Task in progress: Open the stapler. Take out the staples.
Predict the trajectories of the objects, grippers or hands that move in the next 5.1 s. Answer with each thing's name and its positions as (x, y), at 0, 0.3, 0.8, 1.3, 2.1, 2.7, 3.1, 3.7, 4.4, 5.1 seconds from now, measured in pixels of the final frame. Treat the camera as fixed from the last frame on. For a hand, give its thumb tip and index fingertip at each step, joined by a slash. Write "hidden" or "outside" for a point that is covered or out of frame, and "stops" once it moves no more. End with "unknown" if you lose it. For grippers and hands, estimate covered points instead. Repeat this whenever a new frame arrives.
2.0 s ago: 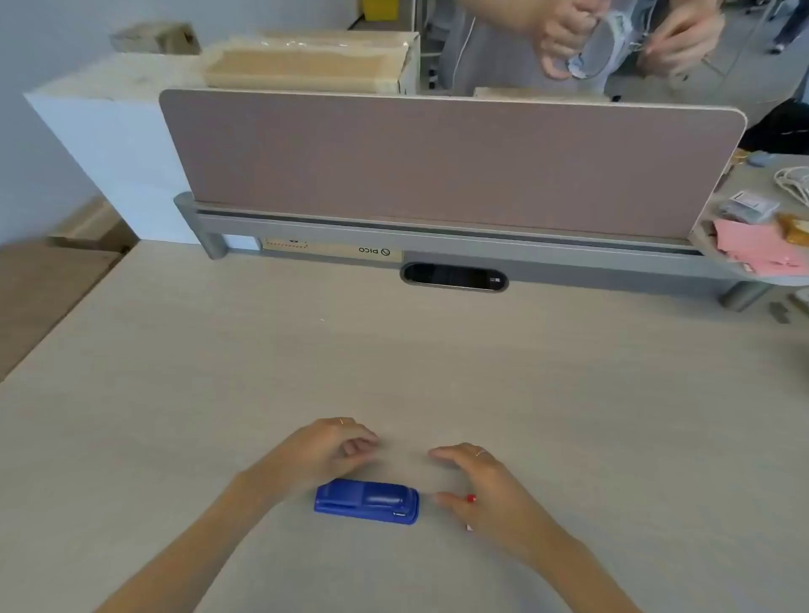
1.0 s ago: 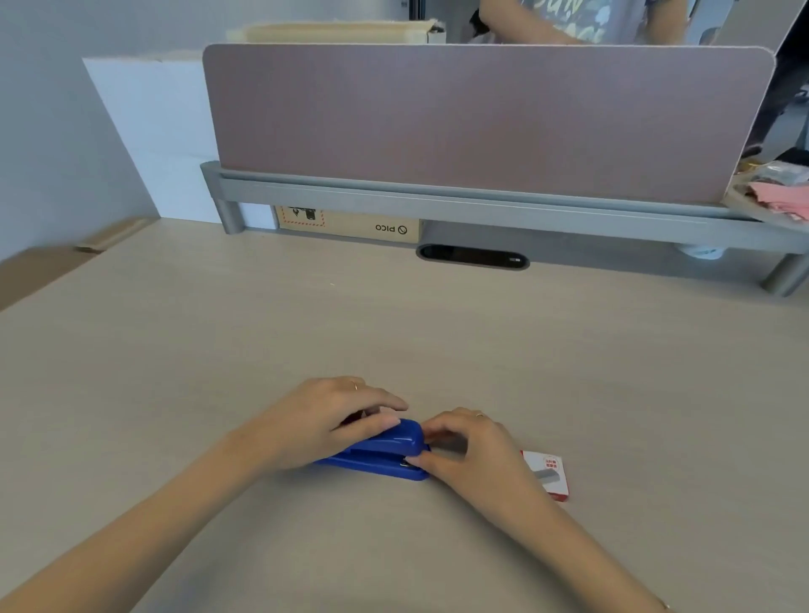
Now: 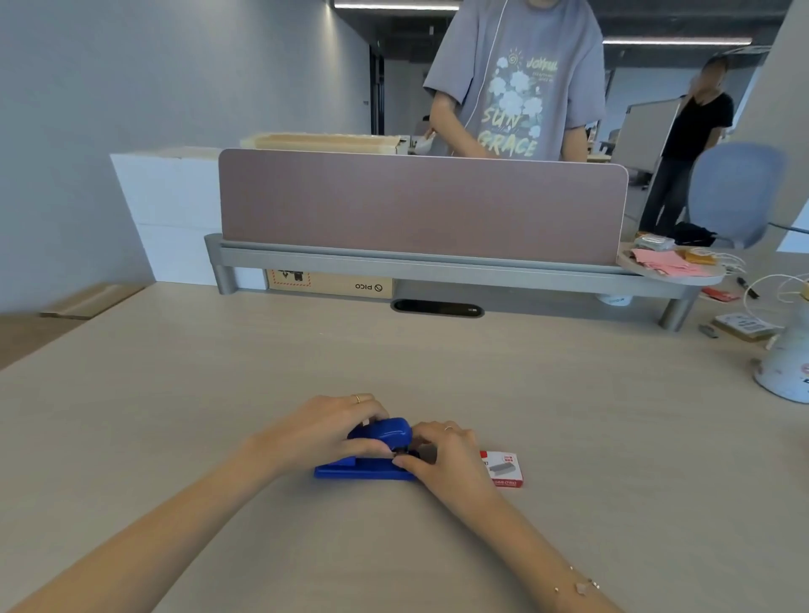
blue stapler: (372, 458) (364, 464) (349, 483) (346, 492) (326, 504) (340, 568) stops
red and white staple box: (499, 469) (499, 469) (499, 469) (499, 469) (499, 469) (493, 471) (488, 472) (498, 480) (500, 496) (503, 511)
left hand: (395, 448)/(391, 427) (379, 434)/(378, 415) (343, 417)/(344, 398) (304, 416)/(302, 399) (263, 466)/(263, 449) (331, 450)/(334, 414) (421, 475)/(421, 443) (472, 483)/(466, 452) (468, 491)/(465, 466) (447, 493)/(448, 470)
right hand: (394, 448)/(397, 439) (394, 447)/(396, 437) (394, 446)/(394, 439) (397, 448)/(398, 442) (395, 449)/(400, 450) (432, 457)/(426, 426) (490, 472)/(486, 440) (493, 478)/(485, 447) (498, 490)/(490, 459) (500, 496)/(495, 457)

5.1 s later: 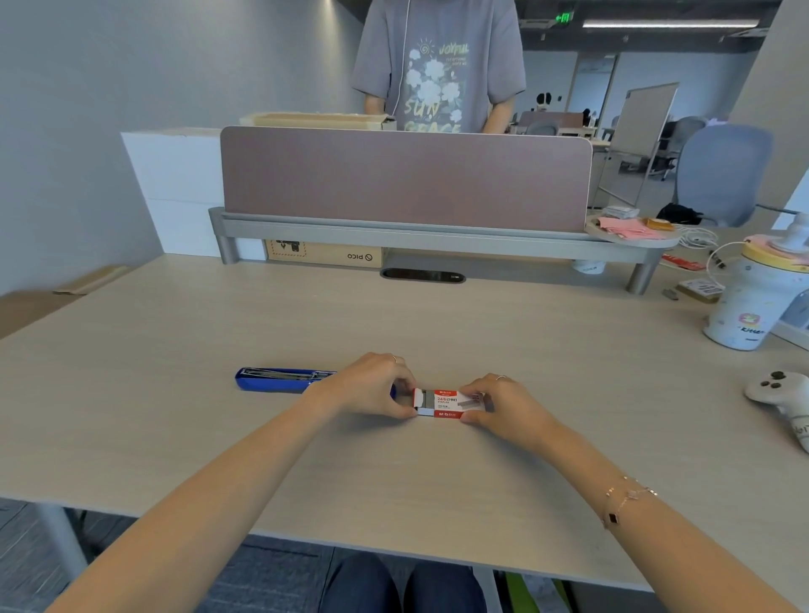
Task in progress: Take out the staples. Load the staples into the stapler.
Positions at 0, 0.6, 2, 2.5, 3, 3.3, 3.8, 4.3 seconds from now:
red and white staple box: (450, 403) (448, 403) (454, 403) (454, 399) (409, 382) stops
silver strip of staples: (423, 401) (423, 401) (427, 400) (423, 390) (416, 380) (399, 380) (375, 374) (373, 374)
left hand: (416, 411)/(419, 395) (411, 409)/(406, 400) (433, 389)/(422, 392) (422, 370)/(412, 380) (416, 359)/(410, 375) (397, 363)/(391, 375) (375, 379)/(374, 374) (369, 380)/(370, 374)
right hand: (461, 413)/(459, 385) (463, 412)/(460, 387) (461, 415)/(461, 389) (454, 412)/(459, 382) (416, 390)/(428, 379) (406, 385)/(409, 378) (384, 374)/(384, 369) (381, 371)/(381, 366)

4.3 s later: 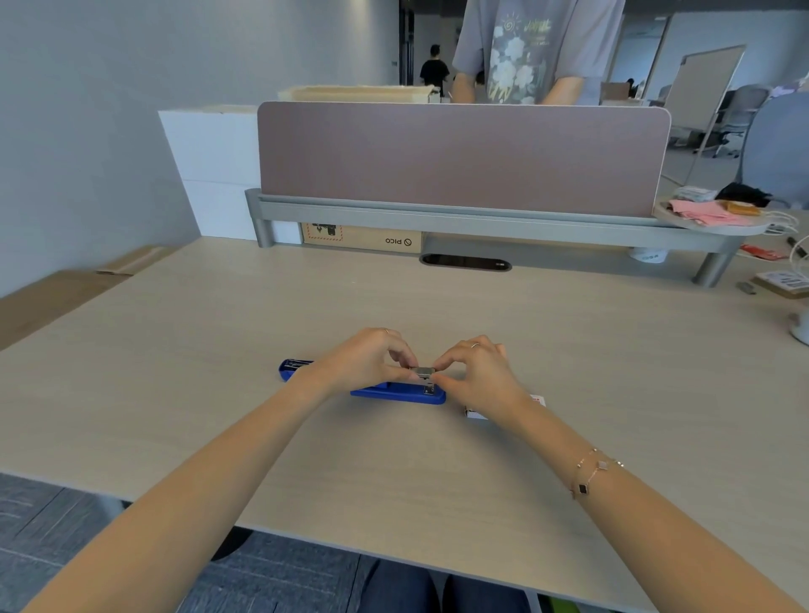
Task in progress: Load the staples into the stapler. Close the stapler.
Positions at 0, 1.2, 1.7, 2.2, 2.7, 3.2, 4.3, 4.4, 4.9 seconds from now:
blue stapler: (386, 392) (375, 389) (379, 387) (395, 389) (408, 385) (411, 379) (403, 375) stops
left hand: (420, 378)/(419, 372) (329, 388)/(333, 362) (302, 383)/(310, 368) (343, 337)/(356, 292) (385, 342)/(391, 326) (395, 367)/(408, 346) (387, 380)/(395, 366) stops
right hand: (432, 369)/(431, 364) (432, 390)/(432, 376) (432, 392)/(434, 379) (434, 390)/(434, 379) (434, 391)/(433, 382) (435, 391)/(434, 380) (421, 367)/(421, 353) (422, 369)/(422, 356) (424, 375)/(424, 361)

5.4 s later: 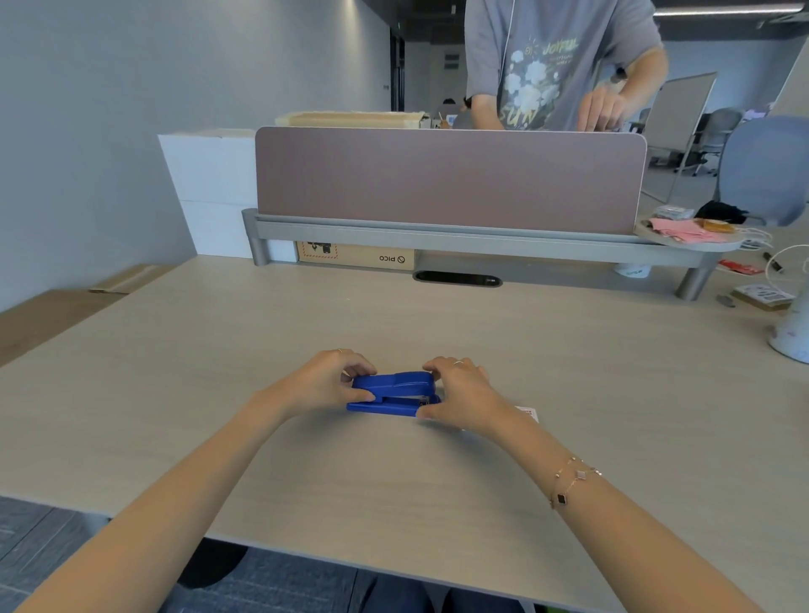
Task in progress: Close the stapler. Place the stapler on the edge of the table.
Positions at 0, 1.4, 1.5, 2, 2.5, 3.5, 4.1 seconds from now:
blue stapler: (394, 393) (424, 355) (432, 345) (454, 311) (464, 286) (463, 279) (463, 279)
left hand: (370, 396)/(379, 378) (400, 356)/(406, 344) (408, 347)/(412, 335) (432, 312)/(433, 304) (447, 287)/(448, 282) (448, 280)/(448, 273) (448, 280)/(448, 273)
right hand: (417, 403)/(422, 366) (446, 365)/(451, 354) (454, 355)/(459, 345) (474, 320)/(479, 313) (484, 292)/(488, 286) stops

